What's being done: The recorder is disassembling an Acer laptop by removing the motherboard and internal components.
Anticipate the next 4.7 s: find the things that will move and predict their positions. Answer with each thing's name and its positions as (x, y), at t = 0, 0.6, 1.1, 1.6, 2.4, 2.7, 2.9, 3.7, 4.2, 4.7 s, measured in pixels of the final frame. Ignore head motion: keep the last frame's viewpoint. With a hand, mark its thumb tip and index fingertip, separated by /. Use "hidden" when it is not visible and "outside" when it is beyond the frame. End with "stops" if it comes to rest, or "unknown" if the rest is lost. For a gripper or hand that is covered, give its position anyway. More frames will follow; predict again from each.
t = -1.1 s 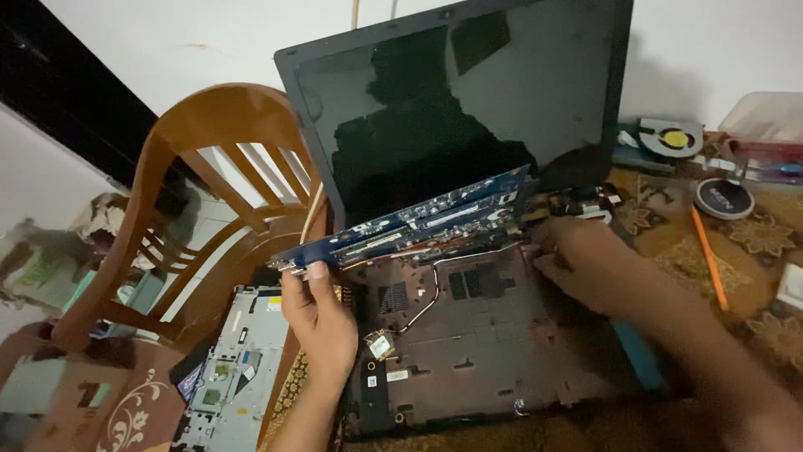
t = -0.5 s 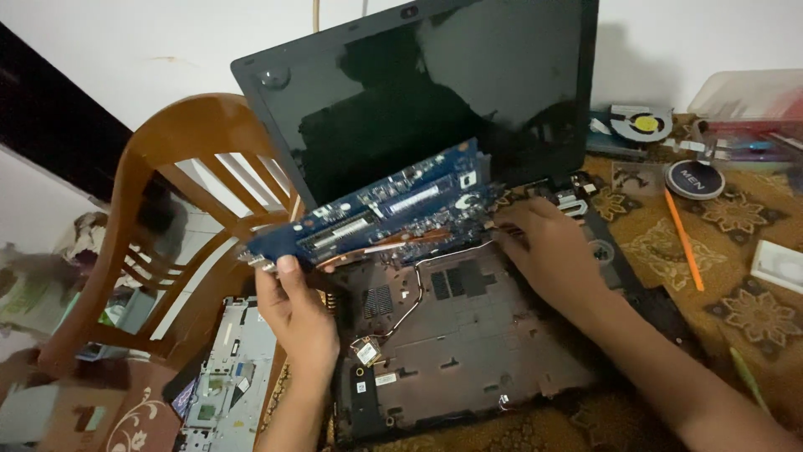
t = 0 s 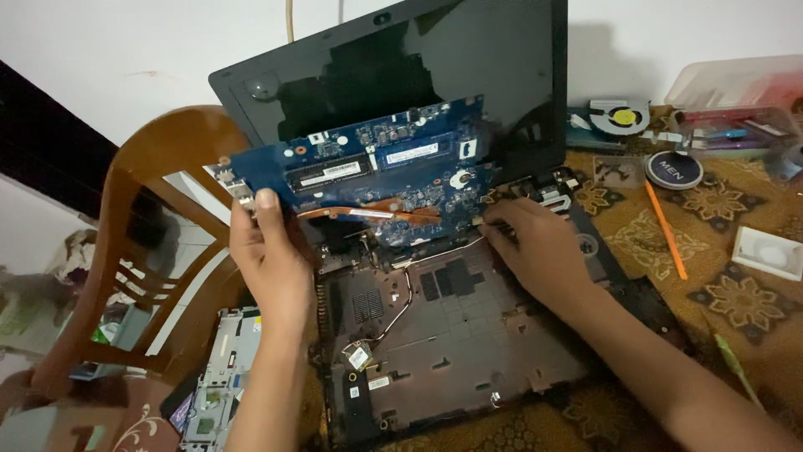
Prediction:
left hand: (267, 194)/(286, 187) (261, 175)/(284, 173) (268, 193)/(287, 206) (270, 200)/(295, 208) (268, 197)/(293, 201) (267, 195)/(289, 197) (287, 188)/(297, 197) (281, 187)/(298, 192) (283, 190)/(298, 194) (288, 189)/(300, 191)
right hand: (486, 230)/(490, 218) (494, 226)/(499, 213) (496, 221)/(506, 207) (497, 216)/(503, 203) (496, 218)/(506, 205) (497, 222)/(510, 209) (495, 225)/(515, 208) (500, 215)/(530, 202) (496, 220)/(521, 204) (492, 227)/(514, 211)

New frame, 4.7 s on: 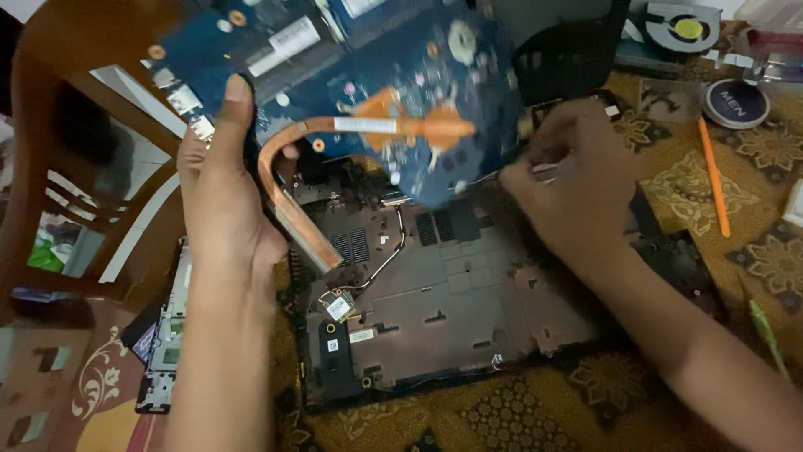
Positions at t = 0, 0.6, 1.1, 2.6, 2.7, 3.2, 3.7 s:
blue laptop motherboard: (354, 73) (349, 81) (350, 81) (353, 84) (354, 80) (339, 74) (171, 60)
left hand: (241, 88)/(261, 95) (233, 96)/(243, 87) (235, 98)/(241, 87) (238, 96)/(249, 92) (236, 94)/(247, 90) (226, 94)/(235, 91) (8, 132)/(31, 125)
right hand: (510, 159)/(543, 139) (526, 139)/(540, 132) (521, 139)/(533, 129) (526, 142)/(538, 138) (524, 143)/(540, 138) (533, 141)/(546, 134) (538, 150)/(554, 140)

